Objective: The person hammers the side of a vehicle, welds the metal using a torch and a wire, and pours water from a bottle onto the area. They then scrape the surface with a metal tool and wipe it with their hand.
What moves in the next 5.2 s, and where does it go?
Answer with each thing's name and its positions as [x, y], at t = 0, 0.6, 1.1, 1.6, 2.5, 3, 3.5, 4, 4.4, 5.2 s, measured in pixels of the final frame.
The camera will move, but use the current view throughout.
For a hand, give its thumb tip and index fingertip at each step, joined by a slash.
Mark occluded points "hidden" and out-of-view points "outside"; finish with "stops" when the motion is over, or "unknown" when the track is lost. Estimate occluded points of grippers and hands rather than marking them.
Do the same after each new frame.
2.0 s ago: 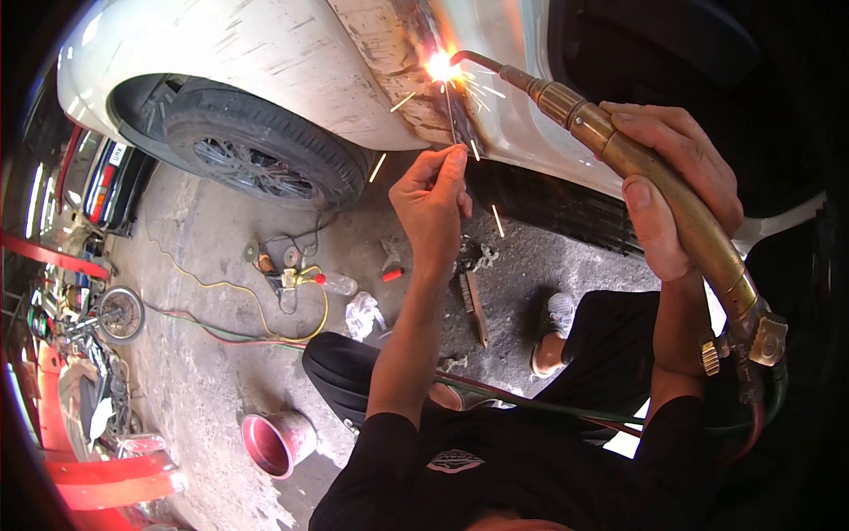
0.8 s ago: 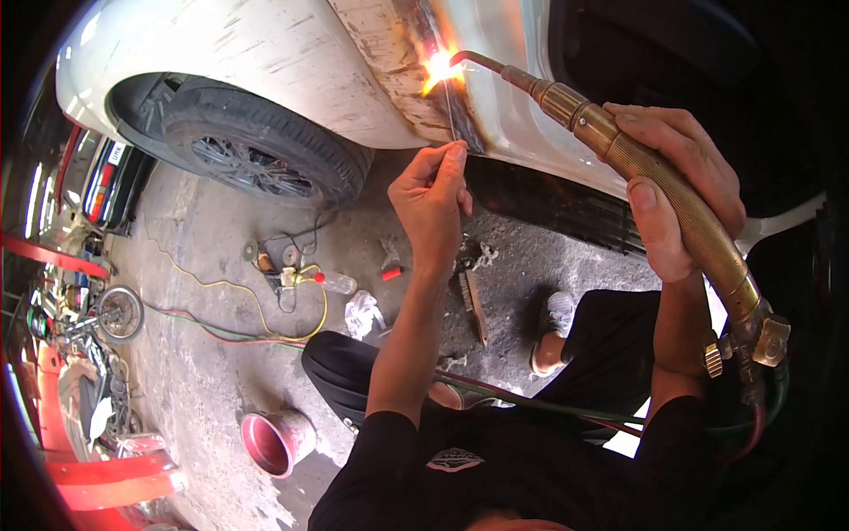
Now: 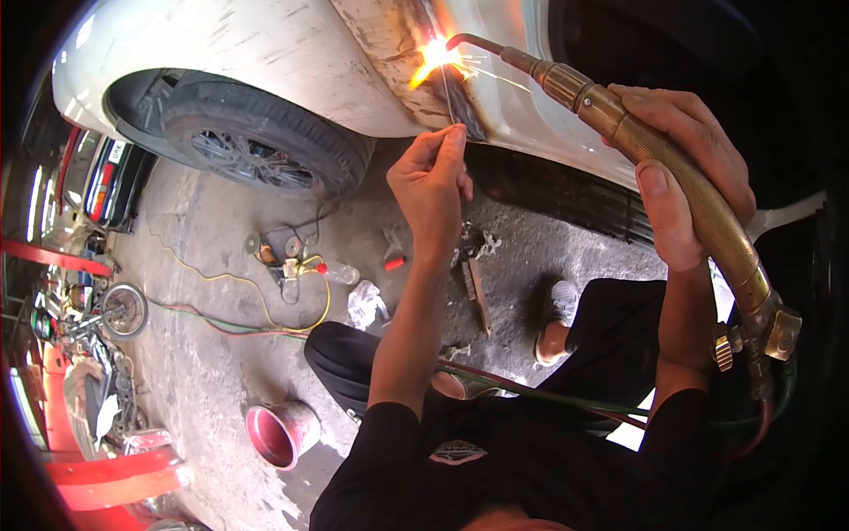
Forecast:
brass gas welding torch: [650, 150] [649, 150] [652, 151] [651, 151] [651, 152] [652, 156] [626, 228] [613, 271] [619, 265] [718, 161]
thin metal filler wire: [451, 114] [451, 114] [451, 113] [455, 115] [454, 113] [457, 117] [426, 260] [436, 271] [442, 261] [463, 213]
left hand: [457, 128]/[466, 126] [458, 125]/[466, 125] [460, 126]/[467, 124] [460, 127]/[470, 126] [459, 124]/[467, 123] [462, 130]/[471, 128] [433, 263]/[441, 256] [440, 283]/[447, 281] [449, 272]/[453, 273] [458, 253]/[458, 247]
right hand: [647, 166]/[636, 91] [648, 168]/[636, 94] [647, 167]/[636, 94] [646, 168]/[635, 95] [647, 169]/[635, 96] [649, 177]/[637, 100] [602, 243]/[589, 165] [597, 286]/[590, 214] [606, 286]/[601, 212] [722, 214]/[694, 112]

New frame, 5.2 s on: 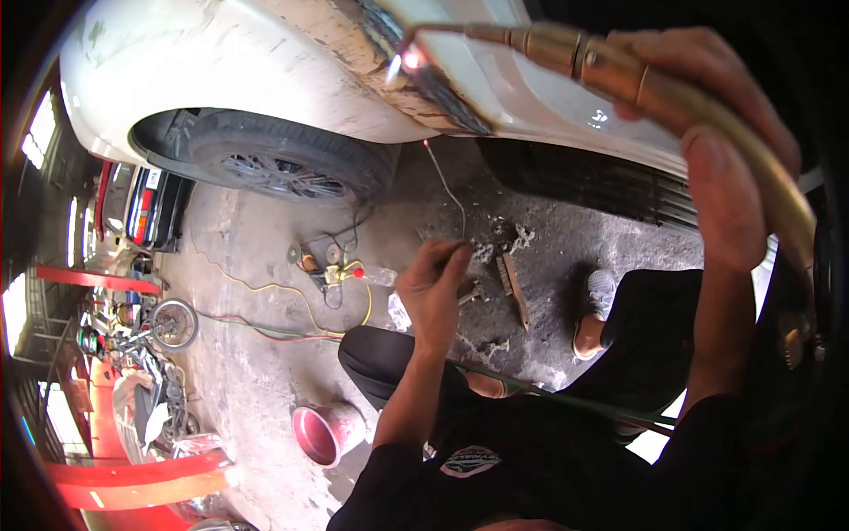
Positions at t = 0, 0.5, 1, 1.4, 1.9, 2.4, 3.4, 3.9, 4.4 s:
brass gas welding torch: [677, 104] [679, 124] [671, 114] [655, 108] [650, 105] stops
thin metal filler wire: [462, 208] [472, 153] [467, 126] [465, 125] [463, 124] [462, 123] [462, 122] [462, 121] hidden
left hand: [460, 248]/[461, 242] [479, 203]/[481, 197] [475, 167]/[474, 161] [472, 162]/[471, 156] [469, 157]/[468, 151] unknown
right hand: [692, 170]/[636, 54] [699, 162]/[669, 80] [661, 121]/[622, 57] [641, 116]/[610, 56] [640, 116]/[611, 55] [628, 116]/[599, 57] stops

